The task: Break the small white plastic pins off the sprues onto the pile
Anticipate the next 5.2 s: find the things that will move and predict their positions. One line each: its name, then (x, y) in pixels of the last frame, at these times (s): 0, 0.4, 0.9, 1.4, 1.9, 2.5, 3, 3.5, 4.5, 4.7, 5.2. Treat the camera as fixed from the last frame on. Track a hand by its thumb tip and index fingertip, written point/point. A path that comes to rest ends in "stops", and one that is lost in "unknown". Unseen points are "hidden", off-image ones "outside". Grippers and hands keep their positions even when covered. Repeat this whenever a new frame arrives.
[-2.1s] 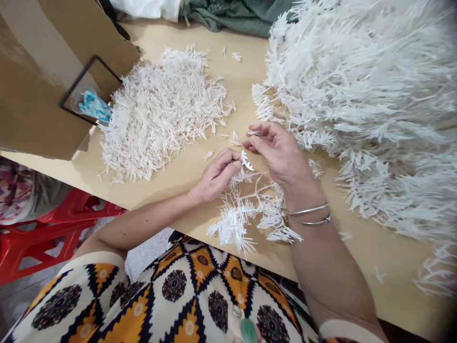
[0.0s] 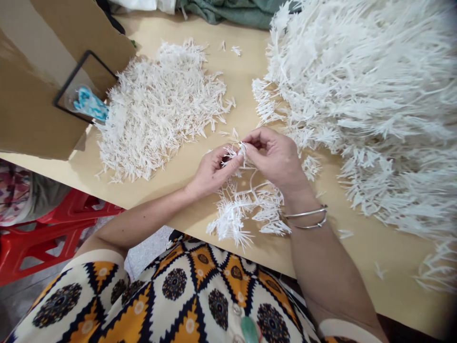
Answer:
branching white plastic sprue with pins: (243, 173) (248, 174) (246, 176) (244, 175) (242, 175) (250, 184) (247, 177) (243, 175) (251, 175) (251, 169) (252, 167)
left hand: (244, 157)/(241, 159) (250, 165)/(245, 167) (248, 166)/(238, 172) (246, 163)/(238, 171) (245, 156)/(236, 167) (251, 171)/(239, 178) (248, 162)/(238, 171) (246, 155)/(238, 164) (254, 167)/(245, 166) (247, 158)/(240, 163) (248, 156)/(241, 164)
right hand: (244, 147)/(242, 144) (250, 137)/(249, 130) (247, 159)/(249, 155) (242, 155)/(246, 147) (244, 148)/(244, 144) (257, 131)/(259, 129) (244, 167)/(238, 150) (240, 141)/(244, 144) (248, 148)/(252, 150) (252, 143)/(255, 145) (251, 148)/(248, 145)

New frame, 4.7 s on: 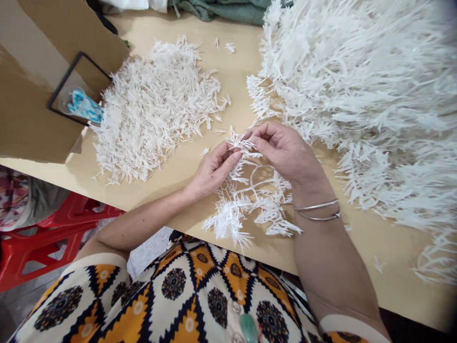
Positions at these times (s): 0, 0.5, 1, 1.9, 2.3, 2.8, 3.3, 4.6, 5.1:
branching white plastic sprue with pins: (247, 167) (245, 166) (251, 179) (242, 168) (238, 169) (241, 178) (240, 167) (246, 184) (246, 184)
left hand: (242, 156)/(235, 161) (243, 154)/(237, 162) (248, 169)/(241, 174) (239, 152)/(236, 153) (236, 147)/(228, 152) (241, 159)/(237, 159) (238, 145)/(226, 153) (234, 144)/(233, 144) (226, 139)/(233, 145)
right hand: (247, 141)/(250, 142) (246, 145)/(243, 143) (256, 127)/(256, 128) (240, 146)/(243, 149) (236, 150)/(239, 151) (238, 142)/(240, 145) (240, 137)/(238, 135) (259, 118)/(247, 124) (267, 115)/(251, 125)

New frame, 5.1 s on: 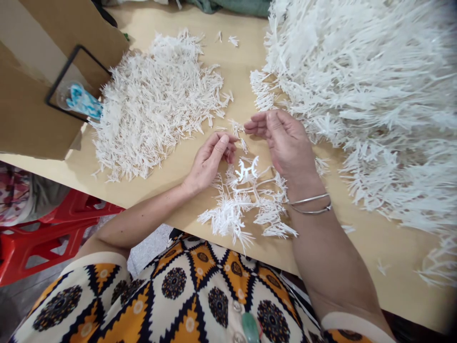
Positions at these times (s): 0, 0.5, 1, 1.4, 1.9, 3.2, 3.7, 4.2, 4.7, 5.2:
branching white plastic sprue with pins: (246, 181) (246, 181) (246, 181) (262, 185) (273, 174) (268, 178) (268, 182) (267, 183) (267, 187) (266, 190)
left hand: (229, 136)/(235, 142) (259, 164)/(254, 147) (251, 161)/(257, 143) (243, 163)/(243, 150) (251, 168)/(247, 159) (259, 167)/(267, 157) (264, 166)/(262, 164) (266, 172)/(265, 166) (267, 175)/(260, 173) (264, 173)/(260, 174)
right hand: (271, 111)/(254, 121) (273, 110)/(258, 121) (255, 187)/(245, 164) (261, 187)/(260, 181) (268, 178)/(279, 164) (266, 174)/(267, 158) (266, 173)/(266, 169) (264, 175)/(265, 174) (264, 176)/(264, 177) (268, 177)/(269, 181)

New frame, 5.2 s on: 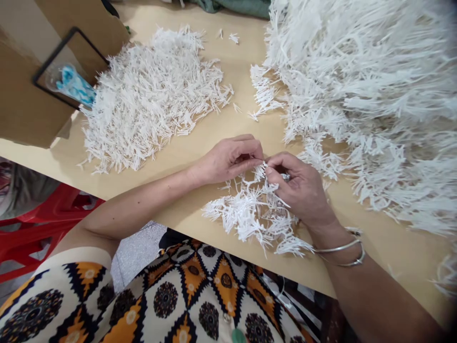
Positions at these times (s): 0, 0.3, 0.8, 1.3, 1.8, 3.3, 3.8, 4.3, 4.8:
branching white plastic sprue with pins: (265, 187) (261, 190) (265, 186) (260, 192) (266, 184) (268, 185) (261, 182) (276, 176) (272, 179)
left hand: (264, 164)/(259, 167) (249, 134)/(242, 137) (267, 167)/(263, 162) (246, 138)/(244, 140) (268, 166)/(259, 163) (270, 169)/(263, 163) (255, 153)/(254, 156) (229, 122)/(226, 114) (268, 155)/(264, 155)
right hand: (267, 171)/(268, 175) (262, 174)/(262, 177) (267, 166)/(266, 169) (262, 174)/(263, 177) (269, 165)/(270, 168) (270, 164)/(272, 166) (266, 164)/(267, 165) (282, 156)/(286, 156) (278, 160)/(281, 161)

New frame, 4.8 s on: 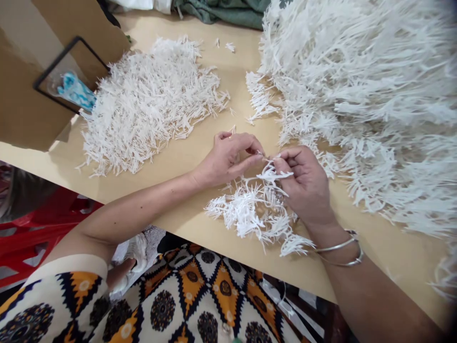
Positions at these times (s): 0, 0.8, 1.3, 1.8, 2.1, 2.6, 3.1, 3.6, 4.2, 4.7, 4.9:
branching white plastic sprue with pins: (269, 181) (278, 177) (267, 169) (270, 167) (274, 172) (271, 162) (270, 163) (272, 162) (270, 168) stops
left hand: (265, 158)/(260, 158) (272, 164)/(266, 143) (268, 155)/(261, 150) (267, 156)/(259, 151) (269, 166)/(267, 160) (266, 156)/(257, 154) (269, 153)/(255, 155) (267, 148)/(255, 151) (268, 155)/(260, 140) (272, 162)/(266, 155) (269, 154)/(261, 154)
right hand: (274, 162)/(277, 164) (280, 155)/(287, 152) (290, 155)/(293, 147) (277, 156)/(281, 145) (277, 158)/(288, 151) (259, 167)/(268, 152) (264, 165)/(267, 163) (269, 163)/(275, 161) (263, 166)/(265, 159) (268, 163)/(273, 151) (266, 163)/(277, 144)

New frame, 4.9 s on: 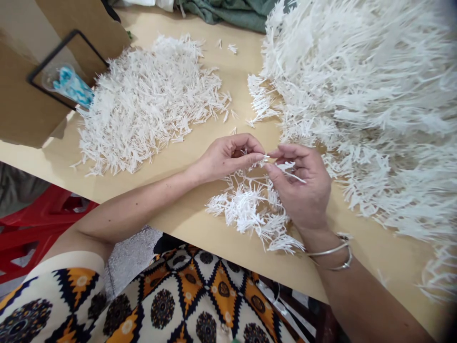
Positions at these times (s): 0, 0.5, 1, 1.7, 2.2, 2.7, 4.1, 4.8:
branching white plastic sprue with pins: (271, 171) (275, 166) (275, 164) (276, 166) (282, 164) (282, 165) (288, 165) (287, 166)
left hand: (269, 158)/(261, 158) (265, 156)/(258, 158) (220, 106)/(211, 106) (252, 143)/(246, 150) (262, 158)/(267, 145) (265, 162)/(257, 163) (267, 152)/(258, 155) (249, 143)/(249, 151)
right hand: (265, 166)/(277, 148) (261, 166)/(263, 164) (267, 167)/(268, 166) (261, 171)/(261, 171) (267, 165)/(270, 163) (268, 165)/(270, 163) (265, 160)/(269, 155) (263, 168)/(263, 174)

